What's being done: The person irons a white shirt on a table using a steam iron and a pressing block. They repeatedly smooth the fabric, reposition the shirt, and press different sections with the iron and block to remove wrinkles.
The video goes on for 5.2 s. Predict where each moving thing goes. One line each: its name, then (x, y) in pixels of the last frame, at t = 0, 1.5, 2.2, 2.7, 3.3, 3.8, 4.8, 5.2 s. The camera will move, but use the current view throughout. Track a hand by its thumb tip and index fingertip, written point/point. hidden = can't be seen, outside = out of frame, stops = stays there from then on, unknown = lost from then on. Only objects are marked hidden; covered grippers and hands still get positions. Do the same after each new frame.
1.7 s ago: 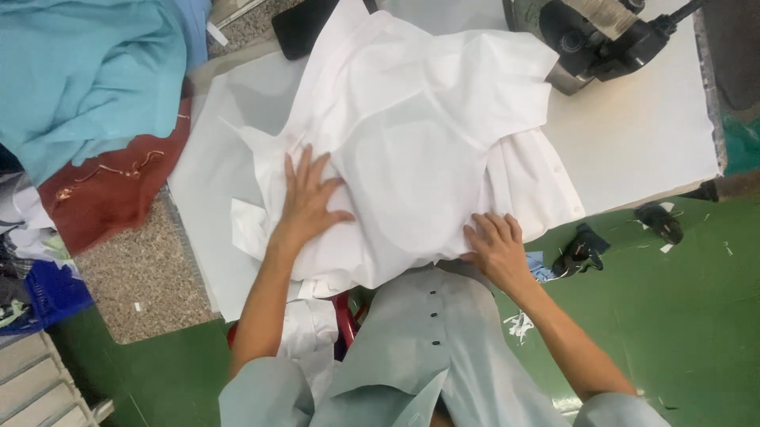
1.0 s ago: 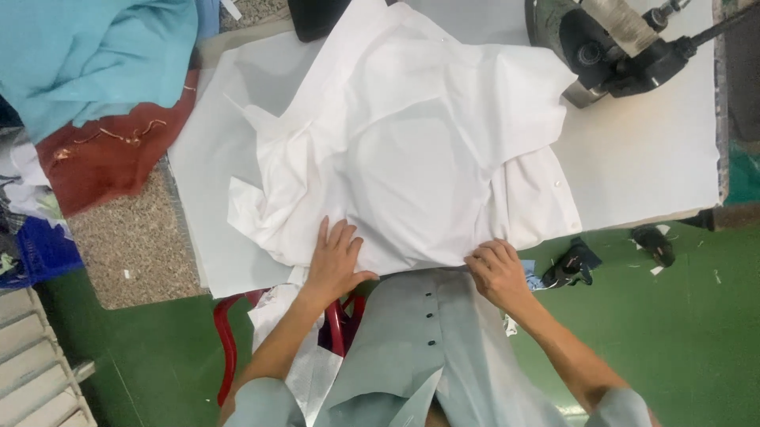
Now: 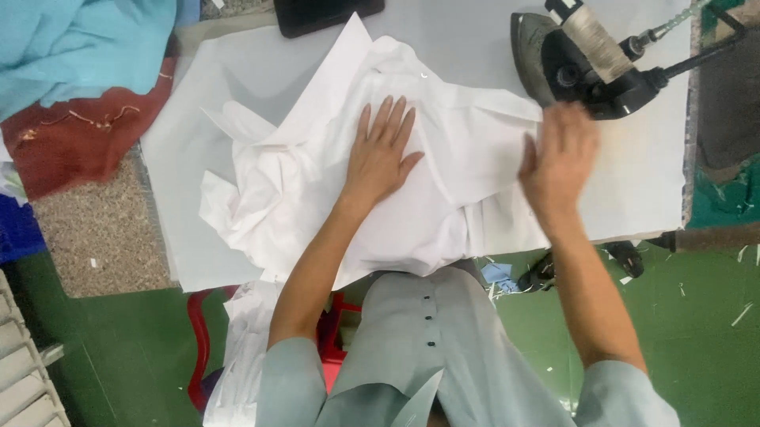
white shirt: (374, 166) (357, 162) stops
steam iron: (584, 66) (403, 147) (404, 241) (388, 183) (406, 202) (417, 161) (439, 247) (564, 207)
dark rectangular pressing block: (323, 12) hidden hidden hidden outside (311, 92) (284, 278) (403, 198)
left hand: (423, 155)/(413, 114) (376, 198)/(341, 168) (310, 236)/(283, 209) (305, 260)/(258, 251) (328, 27)/outside unknown
right hand: (521, 132)/(548, 106) (357, 128)/(389, 125) (357, 258)/(384, 245) (342, 215)/(356, 189) (356, 219)/(380, 199) (362, 184)/(382, 159) (418, 294)/(410, 268) (554, 213)/(575, 183)

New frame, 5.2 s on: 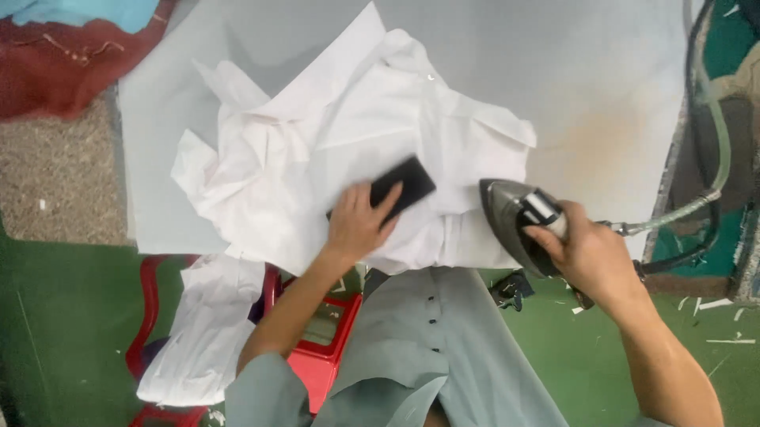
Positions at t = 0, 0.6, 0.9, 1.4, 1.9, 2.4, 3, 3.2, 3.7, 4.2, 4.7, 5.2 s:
white shirt: (350, 148) (350, 148) (351, 159) (356, 165) (351, 167) (353, 152) (360, 148) (353, 149) (357, 147) (369, 153) (364, 159) (343, 151)
steam iron: (540, 231) (588, 108) (594, 101) (600, 109) stops
dark rectangular pressing block: (389, 193) (517, 33) (517, 33) (517, 33) (517, 33) (517, 33) (517, 33) (517, 33) (517, 33) (517, 33) (517, 33) outside
left hand: (400, 214)/(401, 185) (469, 76)/(476, 45) (332, 216)/(324, 202) (318, 241)/(309, 243) (250, 190)/(241, 195) (251, 192)/(243, 197) (382, 204)/(370, 163) (422, 253)/(421, 211) (416, 213)/(414, 193) (384, 184)/(375, 140) (444, 90)/(440, 62) (518, 14)/outside
right hand: (532, 233)/(556, 209) (588, 70)/(621, 58) (610, 138)/(630, 96) (374, 113)/(387, 102) (318, 36)/(317, 19) (458, 84)/(474, 42) (434, 196)/(443, 187) (417, 141)/(435, 140) (426, 197)/(429, 181) (411, 198)/(430, 175) (585, 137)/(634, 110) (634, 103)/(637, 87)

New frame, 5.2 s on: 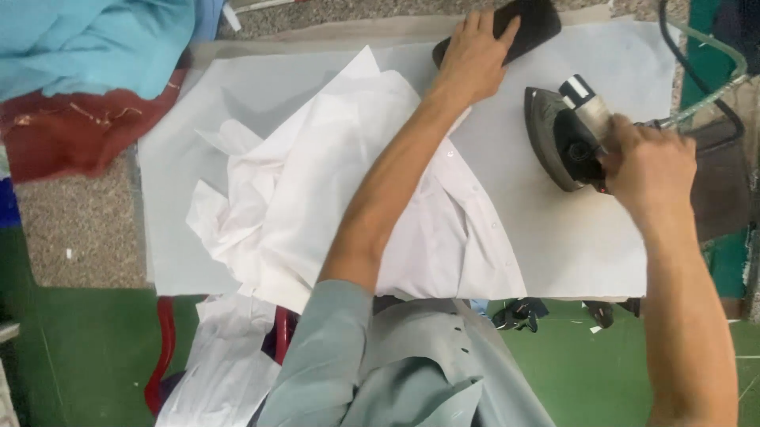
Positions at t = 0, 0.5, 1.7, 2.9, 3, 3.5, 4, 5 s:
steam iron: (582, 140) (561, 204) (370, 228) (467, 296) (431, 276) (353, 215) (414, 258) (508, 277)
dark rectangular pressing block: (501, 33) (377, 279) (224, 300) (333, 270) (295, 241) (223, 238) (228, 245) (370, 261)
left hand: (497, 61)/(513, 20) (378, 296)/(389, 271) (203, 320)/(268, 281) (341, 290)/(354, 271) (298, 263)/(300, 235) (217, 255)/(239, 252) (236, 261)/(241, 233) (392, 276)/(396, 253)
right hand: (613, 140)/(614, 125) (542, 201)/(568, 174) (317, 232)/(348, 229) (446, 293)/(479, 281) (408, 272)/(440, 264) (308, 197)/(332, 204) (380, 259)/(409, 252) (492, 258)/(522, 252)

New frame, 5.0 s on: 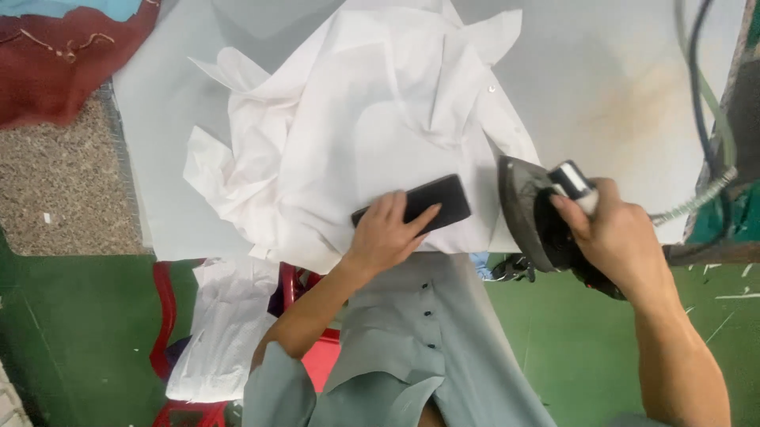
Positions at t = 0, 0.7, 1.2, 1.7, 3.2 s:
white shirt: (356, 136) (370, 137) (372, 143) hidden (359, 332)
steam iron: (558, 223) (627, 72) (639, 58) stops
dark rectangular pressing block: (413, 209) outside stops
oval white-topped pressing pad: hidden hidden hidden (401, 173) (55, 283)
left hand: (430, 226)/(439, 199) outside (255, 56)/(239, 84) unknown
right hand: (559, 199)/(587, 193) (633, 39)/(678, 29) (542, 139)/(581, 102) (432, 145)/(463, 131) (385, 366)/(377, 324)

